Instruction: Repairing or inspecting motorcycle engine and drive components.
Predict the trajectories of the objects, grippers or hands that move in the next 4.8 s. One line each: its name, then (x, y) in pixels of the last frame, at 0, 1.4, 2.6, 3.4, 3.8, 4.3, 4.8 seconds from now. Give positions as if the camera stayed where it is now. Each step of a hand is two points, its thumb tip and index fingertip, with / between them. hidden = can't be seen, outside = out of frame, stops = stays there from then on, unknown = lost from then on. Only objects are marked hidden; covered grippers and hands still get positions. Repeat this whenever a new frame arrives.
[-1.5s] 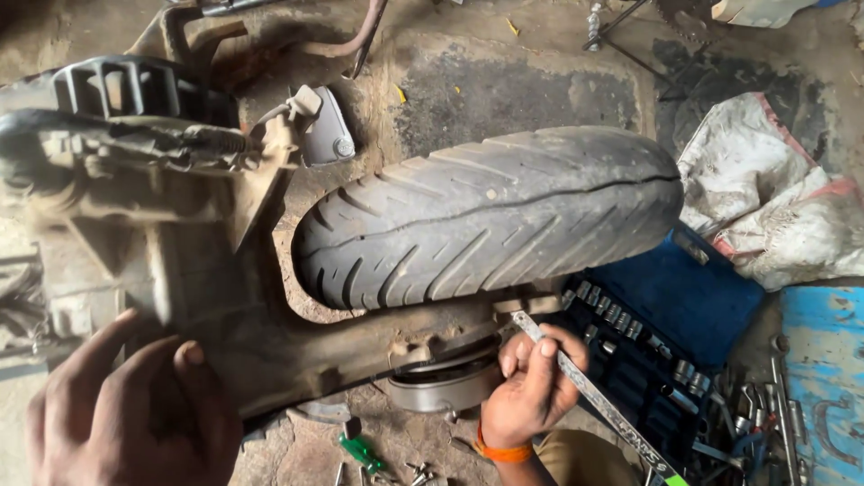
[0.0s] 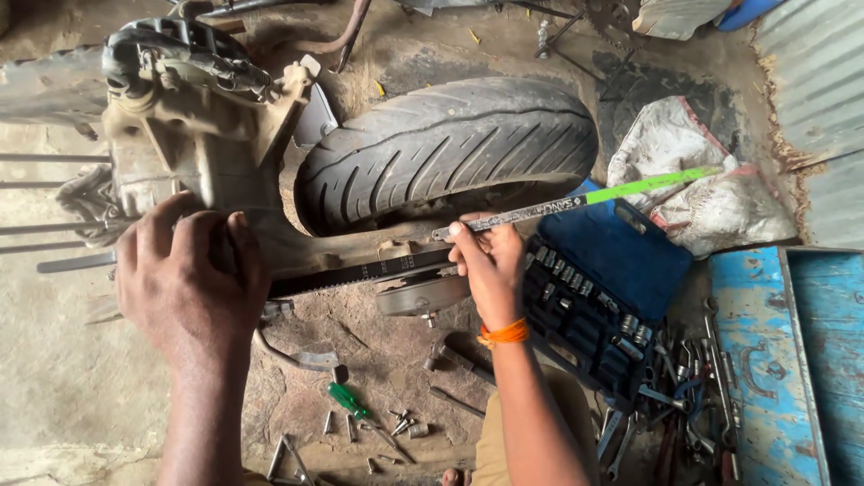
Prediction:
green and silver hacksaw blade: (581, 201) (594, 194) (576, 199) (571, 228) (585, 203) (561, 211) (565, 190)
left hand: (228, 219)/(215, 231) (229, 225)/(216, 233) (238, 218)/(210, 222) (215, 210)/(210, 218) (211, 209)/(206, 220) (213, 210)/(211, 215) (214, 218)/(208, 224)
right hand: (456, 229)/(465, 222) (464, 227)/(468, 224) (440, 226)/(440, 225) (425, 237)/(423, 239) (452, 230)/(454, 234) (418, 231)/(417, 236) (430, 225)/(430, 231)

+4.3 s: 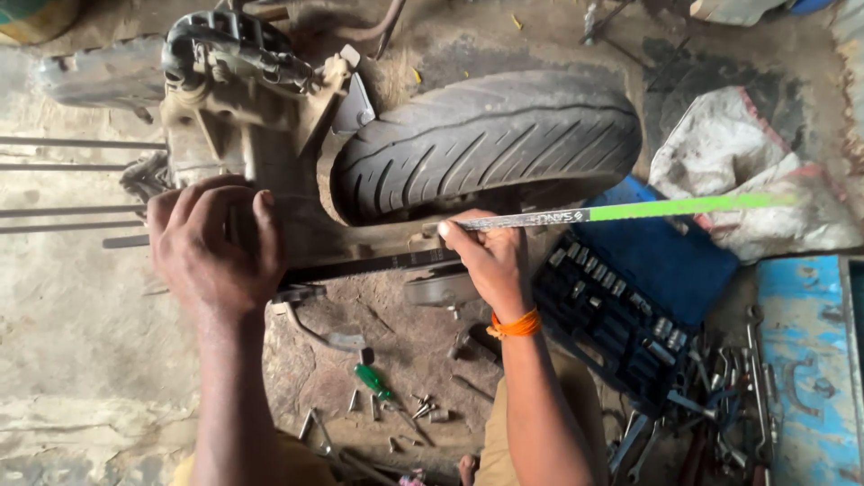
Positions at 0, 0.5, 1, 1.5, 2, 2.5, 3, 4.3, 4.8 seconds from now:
green and silver hacksaw blade: (594, 213) (600, 192) (594, 199) (577, 194) (589, 184) (628, 205) (592, 236) (533, 231) (503, 221)
left hand: (251, 197)/(248, 201) (251, 205)/(245, 210) (254, 204)/(250, 211) (257, 200)/(249, 210) (262, 203)/(248, 208) (261, 199)/(250, 207) (261, 202)/(252, 207) (270, 205)/(250, 208) (259, 207)/(238, 209)
right hand: (446, 227)/(444, 231) (458, 221)/(458, 227) (450, 220)/(451, 239) (430, 225)/(433, 245) (444, 220)/(444, 236) (461, 235)/(475, 222) (430, 250)/(432, 239) (399, 246)/(401, 238) (397, 236)/(399, 232)

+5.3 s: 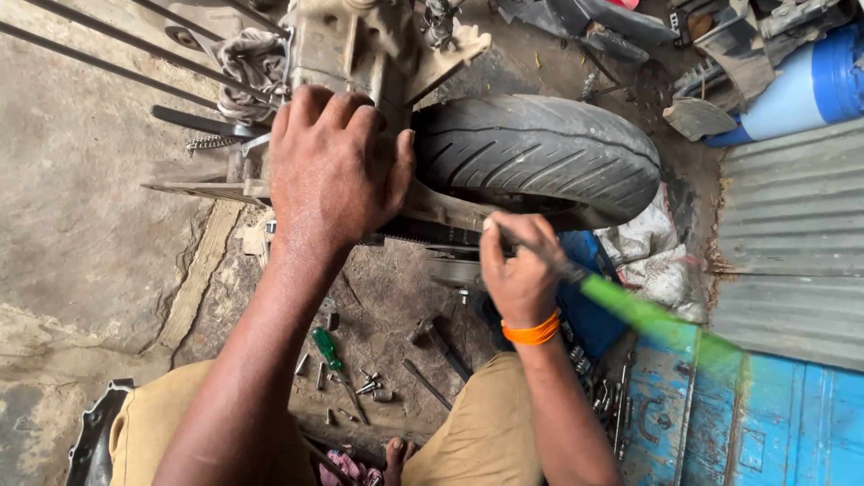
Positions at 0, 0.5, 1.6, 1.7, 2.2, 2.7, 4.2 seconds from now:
green and silver hacksaw blade: (589, 283) (550, 395) (517, 393) (534, 385) (674, 253) (647, 215) (617, 238)
right hand: (494, 221)/(497, 218) (484, 229)/(488, 222) (470, 246)/(476, 236) (483, 231)/(490, 219) (527, 205)/(533, 199) (522, 200)/(531, 191) (504, 201)/(509, 175)

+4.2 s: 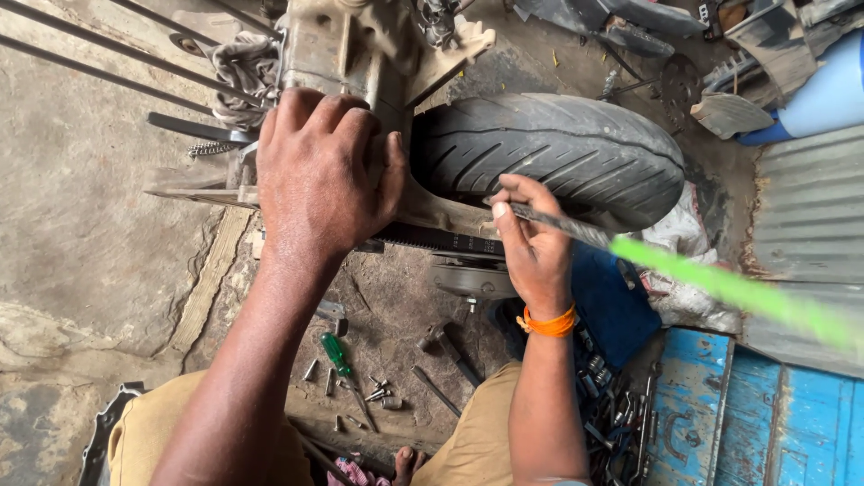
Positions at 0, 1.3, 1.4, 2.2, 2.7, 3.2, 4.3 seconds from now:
green and silver hacksaw blade: (618, 247) (622, 196) (616, 180) (616, 192) (610, 176) (706, 288) (627, 283)
left hand: (391, 137)/(365, 131) (389, 139)/(358, 131) (391, 142)/(361, 133) (390, 139)/(361, 133) (392, 139)/(357, 135) (393, 140)/(360, 134) (403, 106)/(401, 112)
right hand: (499, 206)/(504, 179) (508, 210)/(506, 203) (505, 206)/(506, 193) (496, 213)/(496, 198) (498, 210)/(496, 202) (571, 213)/(569, 203) (565, 225)/(570, 215)

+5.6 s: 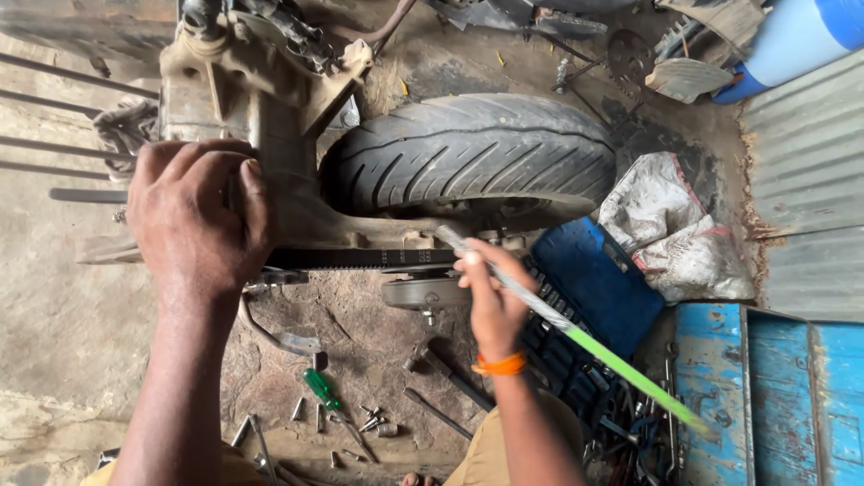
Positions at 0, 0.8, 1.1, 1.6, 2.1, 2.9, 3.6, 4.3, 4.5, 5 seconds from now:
green and silver hacksaw blade: (567, 328) (515, 363) (516, 336) (519, 322) (508, 355) (375, 393) stops
black toothed drive belt: (358, 258) (358, 258) (358, 258) (358, 258) (358, 258) (358, 258) (365, 271) (362, 274) (368, 274) (358, 275)
left hand: (239, 168)/(244, 169) (257, 160)/(255, 171) (254, 167)/(260, 172) (260, 177)/(259, 189) (260, 174)/(261, 176) (193, 187)/(246, 192) (162, 177)/(220, 191) (193, 175)/(222, 176) (192, 174)/(218, 171) (195, 174)/(213, 174)
right hand: (471, 258)/(469, 244) (509, 259)/(509, 241) (509, 260)/(514, 243) (513, 268)/(515, 251) (508, 258)/(515, 241) (364, 361)/(353, 357) (370, 269)/(362, 269) (374, 281)/(364, 277) (371, 282)/(352, 286) (367, 281)/(359, 278)

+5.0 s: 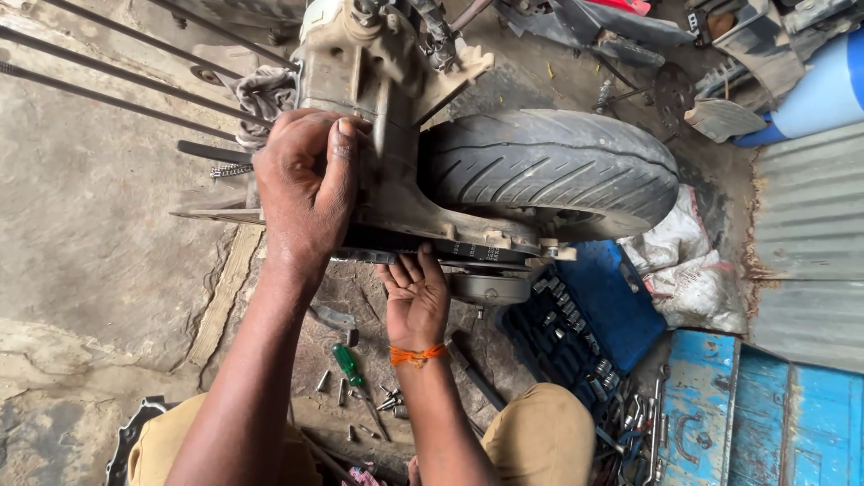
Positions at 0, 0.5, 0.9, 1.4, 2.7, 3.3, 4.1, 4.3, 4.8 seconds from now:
metal timing chain: (232, 170) (232, 170) (232, 170) (232, 170) (232, 170) (171, 145) (167, 146) (156, 149) (158, 145)
round metal clutch drum: (487, 288) (487, 288) (487, 288) (487, 288) (487, 288) (497, 276) stops
left hand: (347, 123)/(353, 126) (344, 123)/(349, 127) (342, 119)/(348, 127) (350, 120)/(353, 123) (205, 189)/(188, 166) (114, 152)/(107, 135) (52, 104)/(25, 114) (43, 104)/(15, 111) (45, 108)/(19, 107)
right hand: (430, 253)/(422, 249) (400, 284)/(379, 296) (448, 256)/(427, 252) (420, 256)/(408, 260) (418, 270)/(407, 261) (502, 294)/(541, 285) (486, 279)/(545, 274) (487, 275)/(545, 263) (520, 258)/(524, 252)

